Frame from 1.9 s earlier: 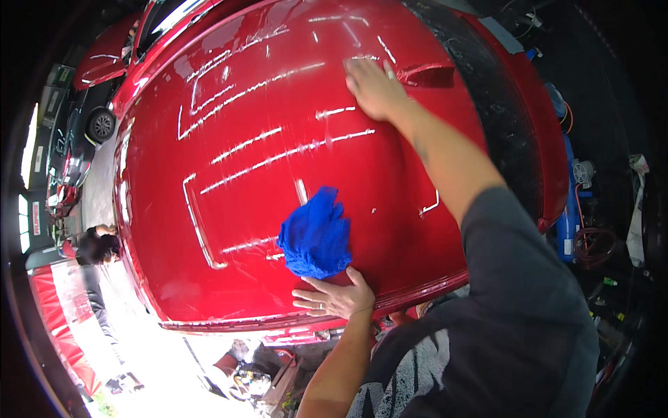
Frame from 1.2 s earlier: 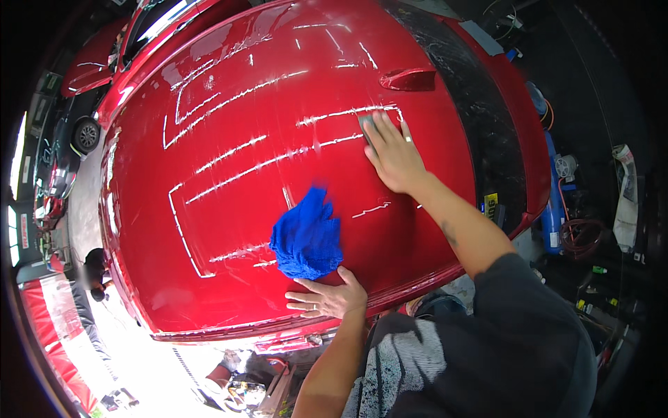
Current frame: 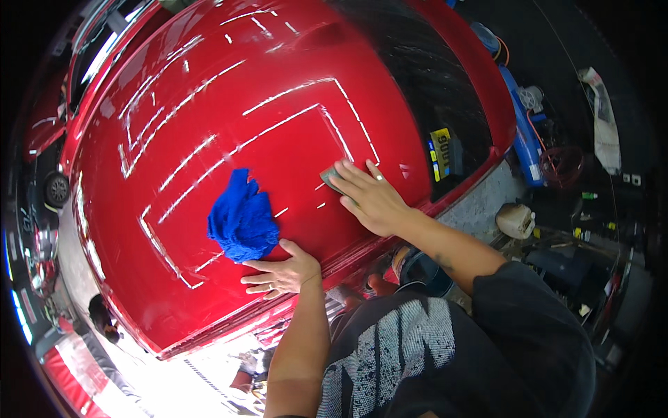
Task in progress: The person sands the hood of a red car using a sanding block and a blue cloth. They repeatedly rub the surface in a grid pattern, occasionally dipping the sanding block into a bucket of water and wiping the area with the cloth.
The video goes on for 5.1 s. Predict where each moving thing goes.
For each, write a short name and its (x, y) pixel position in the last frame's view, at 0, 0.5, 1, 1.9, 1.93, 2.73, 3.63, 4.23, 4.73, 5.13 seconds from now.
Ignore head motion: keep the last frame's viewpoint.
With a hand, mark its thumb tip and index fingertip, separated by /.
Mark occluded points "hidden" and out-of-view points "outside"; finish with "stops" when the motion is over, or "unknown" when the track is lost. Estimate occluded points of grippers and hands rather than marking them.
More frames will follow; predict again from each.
blue cloth: (242, 219) (242, 219) (313, 165) (193, 290) stops
gray and yellow sanding block: (335, 177) (474, 241) (468, 268) (400, 180) (396, 181) (419, 181) (422, 170) (282, 258) (282, 251) (316, 223)
left hand: (279, 238)/(241, 262) (268, 236)/(220, 259) (339, 179)/(318, 163) (206, 279)/(186, 282) (203, 281)/(184, 284) (215, 284)/(189, 279) (213, 288)/(187, 282) stops
right hand: (343, 195)/(335, 170) (475, 237)/(469, 228) (466, 270)/(469, 260) (401, 186)/(410, 164) (396, 188)/(405, 166) (409, 184)/(425, 172) (414, 174)/(428, 159) (277, 273)/(277, 242) (277, 263)/(278, 234) (312, 219)/(329, 192)

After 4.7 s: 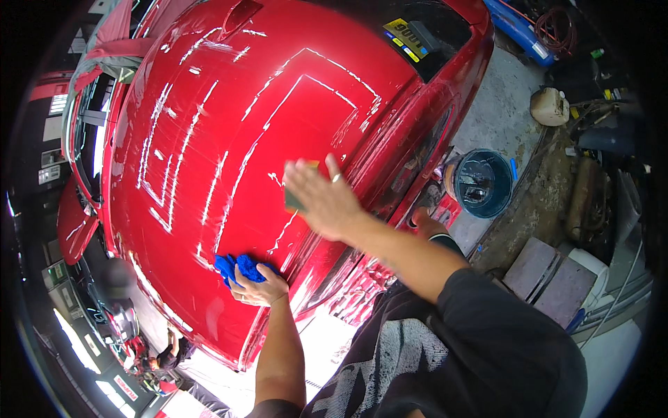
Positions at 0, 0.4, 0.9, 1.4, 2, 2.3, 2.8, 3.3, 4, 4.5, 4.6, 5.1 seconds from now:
gray and yellow sanding block: (297, 190) (320, 150) (352, 115) (380, 103) (410, 90) (375, 128) (304, 209) (388, 99) (400, 69) (324, 168) (344, 106) (369, 96)
left hand: (257, 264)/(236, 267) (257, 263)/(235, 269) (257, 267)/(235, 270) (257, 262)/(233, 266) (256, 265)/(233, 271) (256, 265)/(232, 272) (254, 264)/(233, 271) (261, 256)/(238, 256) (266, 256)/(240, 257) (262, 260)/(239, 260) (264, 251)/(241, 250) (264, 257)/(239, 256)
right hand: (297, 204)/(287, 175) (313, 147)/(319, 117) (347, 127)/(350, 97) (373, 64)/(382, 45) (397, 91)/(403, 70) (386, 78)/(391, 57) (308, 222)/(302, 190) (388, 107)/(381, 83) (389, 71)/(383, 52) (325, 173)/(308, 155) (351, 120)/(337, 99) (359, 96)/(357, 77)

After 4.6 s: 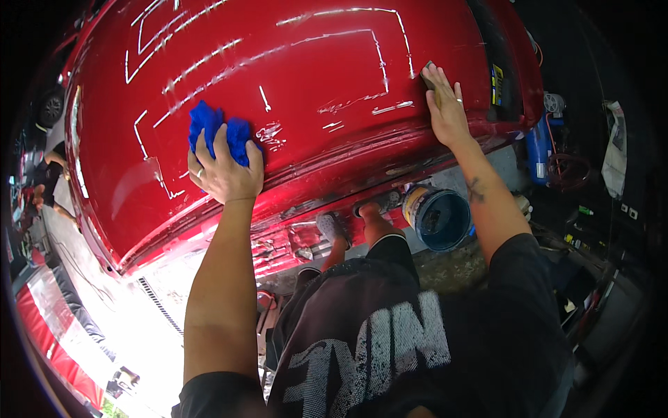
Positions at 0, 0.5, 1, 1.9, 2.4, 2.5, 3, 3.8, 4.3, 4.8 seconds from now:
blue cloth: (218, 133) (212, 139) (205, 144) (207, 141) (201, 146) (203, 144) (203, 147) (381, 81) (383, 80) (142, 195)
gray and yellow sanding block: (429, 78) (441, 89) (404, 84) (299, 124) (333, 101) (319, 119) (293, 144) (502, 176) (458, 167) (389, 158)
left hand: (246, 142)/(223, 124) (239, 149)/(215, 130) (233, 153)/(210, 135) (231, 153)/(208, 135) (225, 157)/(201, 141) (226, 156)/(203, 140) (229, 154)/(201, 142) (403, 102)/(394, 89) (399, 103)/(393, 89) (149, 186)/(139, 201)
right hand: (426, 91)/(426, 69) (436, 82)/(443, 69) (399, 89)/(409, 69) (300, 140)/(302, 100) (332, 117)/(346, 80) (319, 130)/(323, 95) (306, 148)/(303, 110) (512, 174)/(503, 164) (445, 91)/(449, 68) (421, 118)/(415, 87)

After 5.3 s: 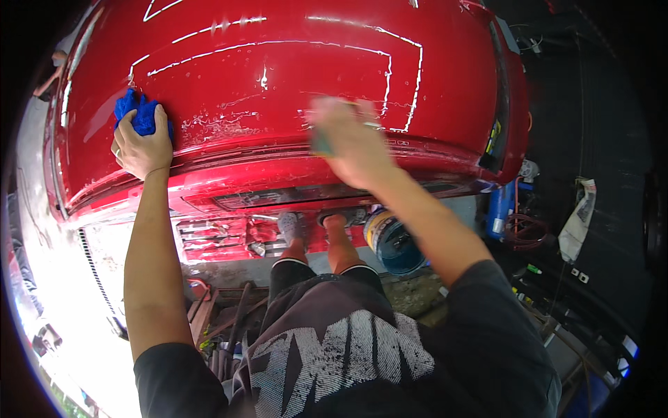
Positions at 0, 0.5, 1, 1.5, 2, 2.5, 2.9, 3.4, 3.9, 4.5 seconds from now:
blue cloth: (140, 113) (146, 101) (147, 101) (142, 108) (148, 100) (143, 108) (144, 109) (128, 112) (133, 113) (124, 118)
gray and yellow sanding block: (325, 134) (231, 139) (227, 145) (293, 131) (477, 144) (461, 132) (203, 132) (291, 109) (279, 107) (266, 104)
left hand: (160, 106)/(135, 111) (173, 95)/(144, 97) (175, 94)/(149, 95) (169, 99)/(141, 102) (173, 94)/(144, 98) (162, 102)/(134, 107) (171, 105)/(145, 107) (150, 119)/(129, 116) (150, 123)/(131, 117) (143, 127)/(125, 121)
right hand: (327, 143)/(315, 114) (246, 154)/(226, 120) (239, 157)/(221, 119) (289, 148)/(289, 110) (469, 142)/(478, 127) (451, 125)/(466, 117) (204, 147)/(211, 109) (283, 114)/(309, 85) (346, 105)/(373, 92) (263, 120)/(281, 85)

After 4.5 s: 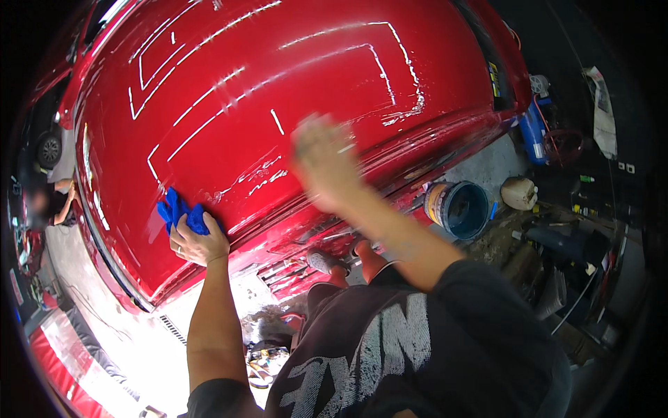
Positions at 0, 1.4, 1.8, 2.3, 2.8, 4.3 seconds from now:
blue cloth: (181, 213) (179, 213) (183, 208) (184, 206) (178, 211) (188, 201)
gray and yellow sanding block: (302, 148) (364, 144) (283, 201) (282, 196) (469, 117) (302, 185)
right hand: (306, 163)/(305, 128) (367, 150)/(369, 121) (284, 212)/(282, 178) (280, 206)/(286, 170) (459, 112)/(467, 89) (309, 201)/(286, 178)

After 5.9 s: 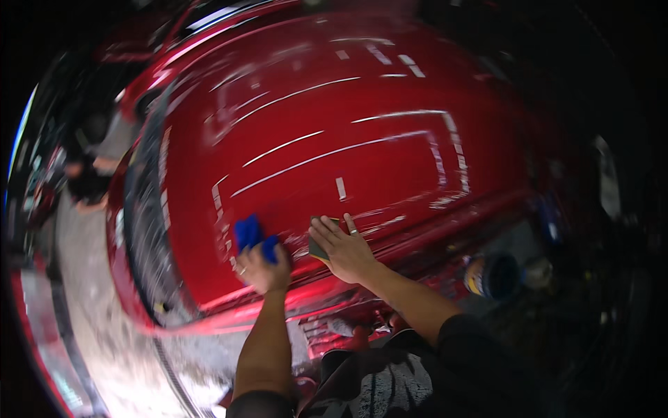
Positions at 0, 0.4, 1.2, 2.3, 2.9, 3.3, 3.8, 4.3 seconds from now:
blue cloth: (255, 238) (245, 243) (304, 218) (269, 249) (274, 244) stops
gray and yellow sanding block: (322, 241) (342, 228) (496, 208) (465, 166) (400, 187) (439, 167) (444, 169) (487, 175)
left hand: (275, 247)/(259, 243) (265, 249)/(249, 245) (319, 216)/(300, 219) (274, 240)/(259, 252) (280, 238)/(266, 250) (280, 237)/(264, 249) (279, 235)/(263, 248) (286, 232)/(273, 237)
right hand: (334, 248)/(328, 220) (349, 238)/(351, 212) (500, 206)/(493, 204) (475, 189)/(461, 182) (414, 195)/(397, 184) (440, 158)/(434, 151) (440, 159)/(439, 159) (495, 173)/(493, 164)

